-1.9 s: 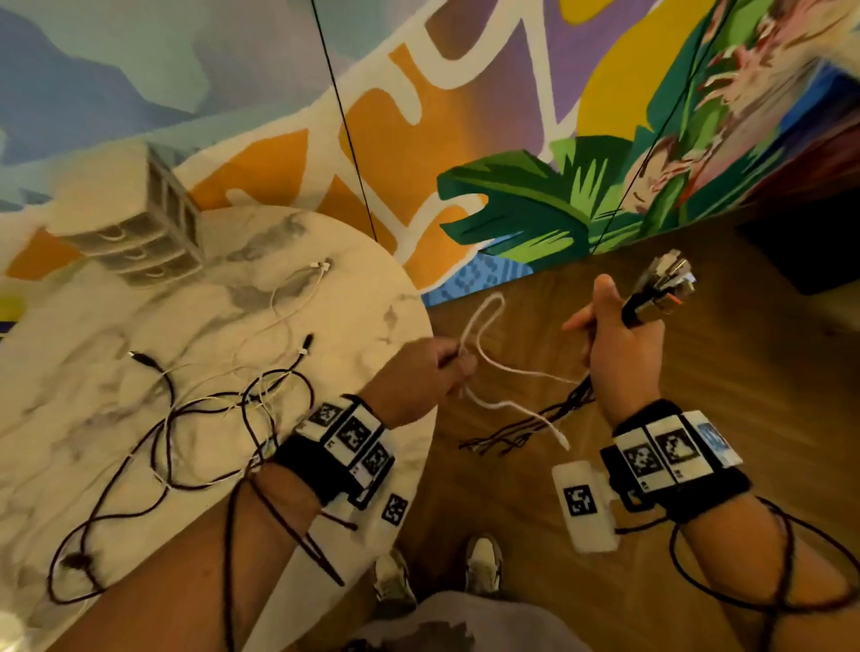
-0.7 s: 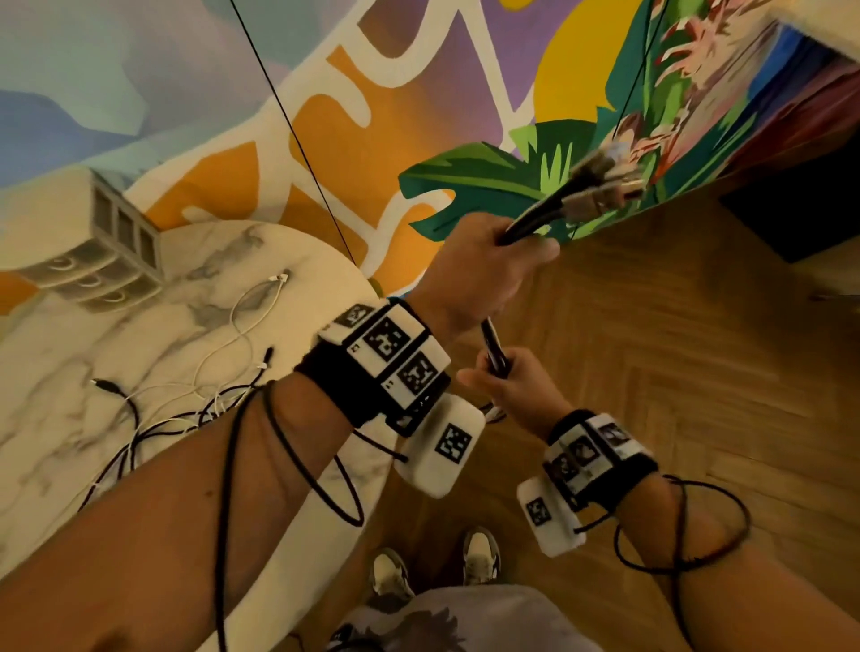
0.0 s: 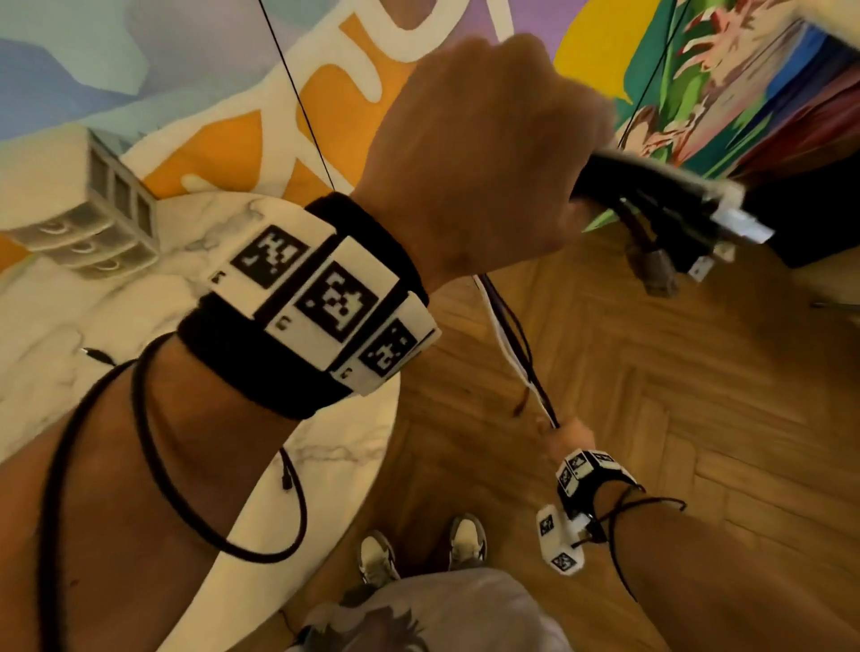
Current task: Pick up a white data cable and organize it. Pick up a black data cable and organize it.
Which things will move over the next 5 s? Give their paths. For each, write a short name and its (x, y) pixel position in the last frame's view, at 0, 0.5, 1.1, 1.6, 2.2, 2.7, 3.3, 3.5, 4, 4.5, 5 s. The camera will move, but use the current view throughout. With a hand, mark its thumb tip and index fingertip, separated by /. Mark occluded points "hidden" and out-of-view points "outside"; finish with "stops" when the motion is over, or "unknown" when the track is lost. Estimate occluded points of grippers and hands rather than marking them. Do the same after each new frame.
bundle of black and white data cables: (605, 182) (625, 239) (523, 325) (493, 356) (441, 496) (440, 387) (371, 413) (365, 410) (309, 419) (356, 361) (349, 385)
black data cable: (99, 358) (99, 358) (99, 358) (99, 358) (99, 358) (99, 358) outside outside outside outside outside
left hand: (621, 162)/(567, 153) (629, 225)/(577, 227) (529, 332)/(526, 356) (471, 399)/(474, 369) (470, 413)/(474, 389) (281, 440)/(301, 422) (266, 474)/(290, 440) (249, 469)/(267, 448) (285, 436)/(290, 418) (173, 484)/(166, 468) (263, 443)/(268, 430)
right hand: (539, 420)/(543, 434) (571, 460)/(579, 469) (507, 390)/(494, 355) (450, 332)/(411, 353) (430, 427)/(432, 396) (402, 369)/(409, 423) (331, 411)/(332, 467) (327, 405)/(325, 460) (275, 437)/(279, 475) (322, 372)/(320, 402) (316, 403)/(332, 432)

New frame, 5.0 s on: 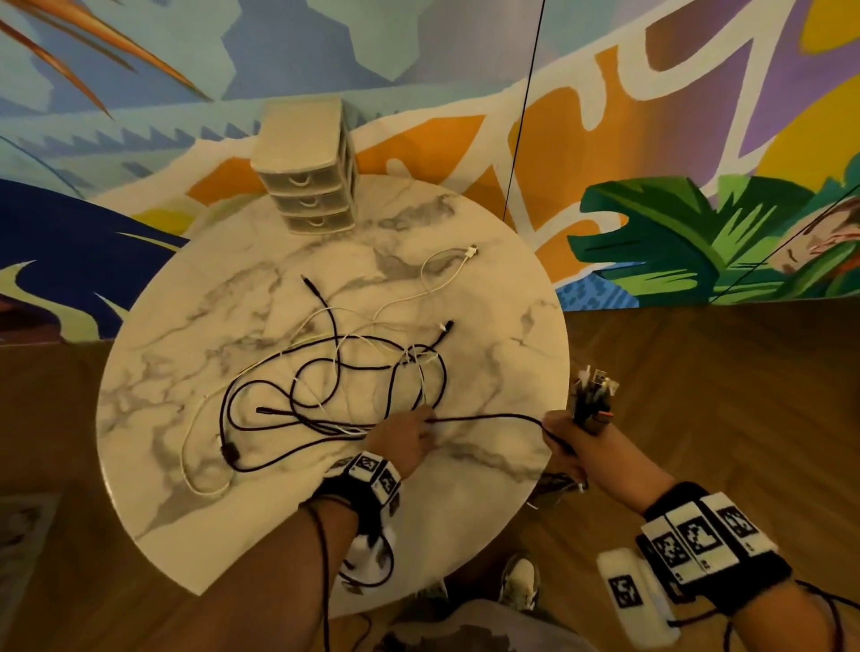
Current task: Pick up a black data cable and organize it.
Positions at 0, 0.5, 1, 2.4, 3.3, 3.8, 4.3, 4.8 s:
bundle of black and white data cables: (590, 410) (679, 386) (512, 386) (459, 396) (506, 310) (424, 406) (530, 342) (587, 386)
black data cable: (396, 403) (417, 359) (423, 423) (412, 438) (428, 377) (489, 353) (504, 371) (542, 417)
left hand: (436, 429)/(435, 417) (416, 383)/(402, 392) (431, 444)/(429, 438) (409, 446)/(400, 453) (386, 410)/(379, 414) (410, 429)/(398, 428) (412, 420)/(404, 436) (528, 336)/(537, 345)
right hand: (541, 415)/(567, 451) (641, 358)/(622, 398) (482, 392)/(467, 418) (447, 403)/(457, 432) (469, 311)/(470, 346) (420, 416)/(428, 429) (512, 346)/(514, 376) (563, 394)/(549, 419)

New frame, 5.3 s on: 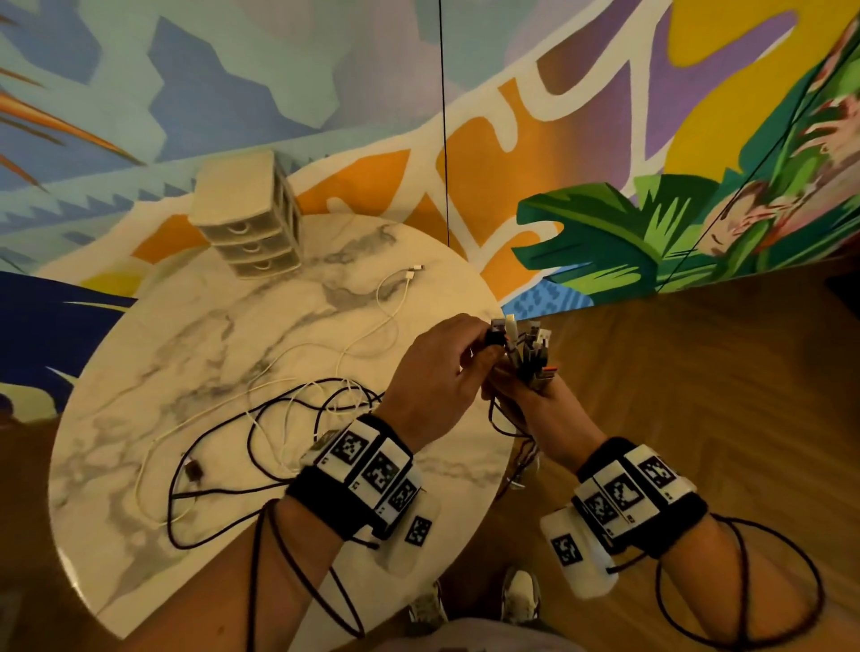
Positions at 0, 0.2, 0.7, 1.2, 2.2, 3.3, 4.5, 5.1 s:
bundle of black and white data cables: (529, 363) (527, 361) (590, 335) (697, 328) (789, 346) (678, 277) (802, 332) (643, 361)
black data cable: (497, 419) (494, 420) (538, 422) (520, 343) hidden hidden hidden hidden
left hand: (496, 343)/(496, 345) (502, 346)/(504, 342) (530, 394)/(530, 397) (476, 326)/(458, 346) (725, 413)/(742, 399) (732, 272)/(665, 277) (792, 328)/(754, 347) unknown
right hand: (487, 358)/(476, 388) (481, 362)/(477, 388) (544, 318)/(552, 375) (642, 309)/(655, 359) (739, 317)/(750, 366) (627, 439)/(635, 454) (642, 481)/(638, 475) (586, 355)/(548, 378)

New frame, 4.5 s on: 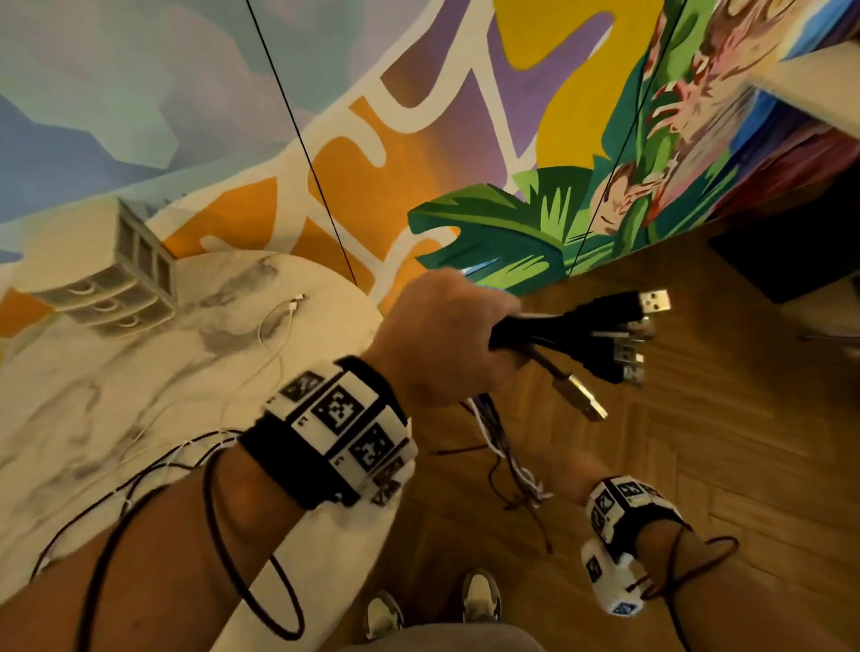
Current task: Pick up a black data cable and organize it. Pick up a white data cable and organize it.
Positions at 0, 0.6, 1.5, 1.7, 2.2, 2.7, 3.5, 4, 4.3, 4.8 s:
bundle of black and white data cables: (544, 332) (463, 371) (393, 416) (410, 422) (378, 440) (329, 443) (299, 442) (296, 436) (333, 425) (369, 395)
long white data cable: (168, 454) (168, 454) (168, 454) (168, 454) (175, 472) (146, 479) (133, 479) (139, 484) (185, 490) (170, 466)
long black data cable: (128, 481) (128, 481) (128, 481) (128, 481) (128, 481) (128, 481) (128, 481) (128, 481) (128, 481) (133, 514)
right hand: (534, 473)/(534, 466) (407, 375)/(380, 404) (361, 432)/(350, 434) (376, 434)/(385, 452) (345, 449)/(330, 483) (296, 453)/(275, 474) (265, 461)/(245, 458) (262, 445)/(247, 470) (298, 415)/(293, 473) (328, 380)/(345, 428)

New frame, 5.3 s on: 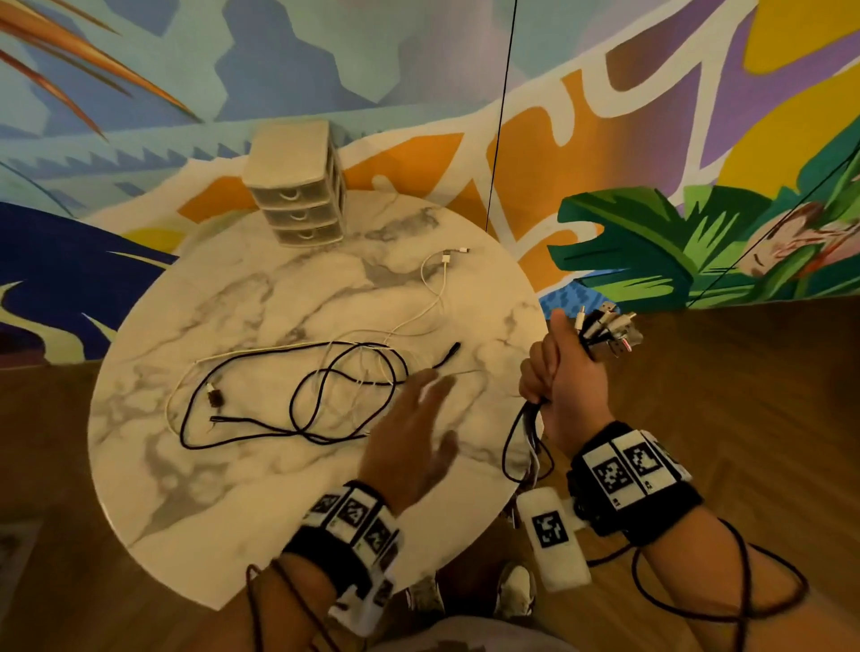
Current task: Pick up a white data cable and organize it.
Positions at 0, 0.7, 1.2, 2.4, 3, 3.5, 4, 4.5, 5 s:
bundle of black and white data cables: (595, 336) (645, 327) (493, 349) (594, 270) (581, 318) (488, 322) (507, 325) (486, 361) (454, 389)
long white data cable: (360, 370) (394, 320) (394, 358) (433, 370) (430, 345) (430, 379) (403, 366) (399, 387) (396, 416)
long black data cable: (309, 397) (318, 365) (320, 390) (307, 384) (347, 364) (330, 382) (343, 379) (367, 391) (367, 380)
left hand: (454, 432)/(455, 379) (362, 319)/(366, 320) (451, 384)/(454, 378) (437, 382)/(435, 348) (387, 294)/(375, 321) (410, 375)/(406, 377) (371, 359)/(382, 344) (375, 343)/(390, 350) (390, 397)/(396, 394)
right hand: (555, 312)/(565, 367) (599, 291)/(599, 324) (462, 354)/(461, 380) (548, 255)/(528, 277) (538, 304)/(520, 340) (458, 323)/(442, 345) (465, 312)/(443, 342) (454, 353)/(447, 400) (430, 391)/(414, 417)

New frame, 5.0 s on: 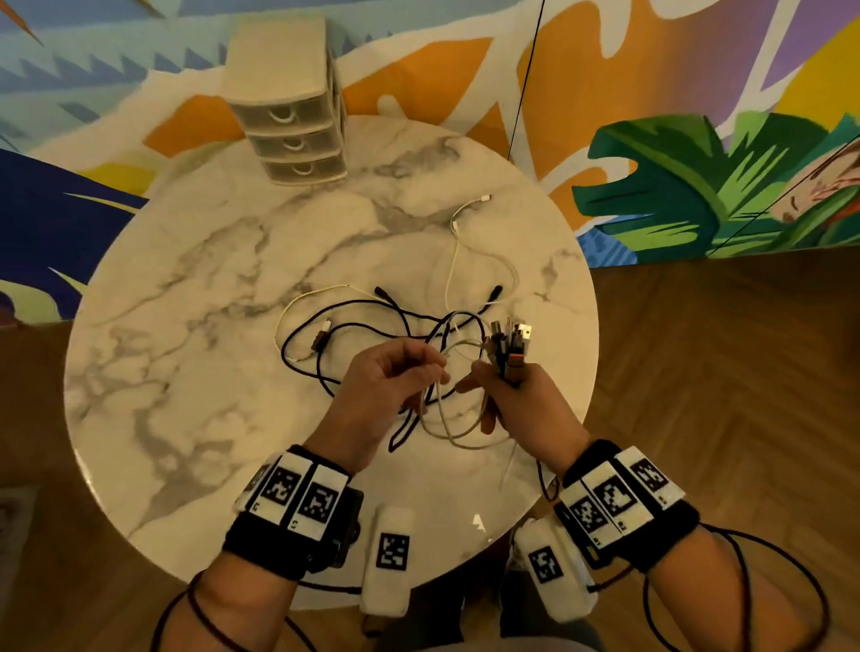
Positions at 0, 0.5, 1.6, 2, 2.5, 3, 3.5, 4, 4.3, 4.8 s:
bundle of black and white data cables: (508, 356) (500, 362) (533, 391) (551, 389) (588, 381) (586, 359) (602, 334) (642, 330) (637, 326) (575, 284)
long white data cable: (454, 397) (458, 406) (466, 397) (483, 399) (523, 403) (528, 376) (542, 372) (536, 349) (537, 349) (498, 304)
long black data cable: (376, 343) (376, 343) (376, 343) (376, 343) (376, 343) (376, 343) (376, 343) (409, 331) (447, 338) (416, 337)
left hand: (432, 368)/(441, 365) (454, 411)/(466, 403) (471, 377)/(475, 377) (501, 441)/(505, 392) (540, 418)/(542, 423) (588, 454)/(611, 472) (559, 428)/(569, 447) (470, 342)/(459, 348) (497, 290)/(469, 317) (535, 322)/(524, 329)
right hand: (479, 359)/(459, 390) (466, 368)/(468, 404) (487, 393)/(500, 427) (509, 395)/(523, 432) (545, 387)/(556, 420) (545, 377)/(550, 402) (557, 334)/(568, 369) (591, 321)/(605, 353) (591, 320)/(601, 359) (539, 290)/(539, 342)

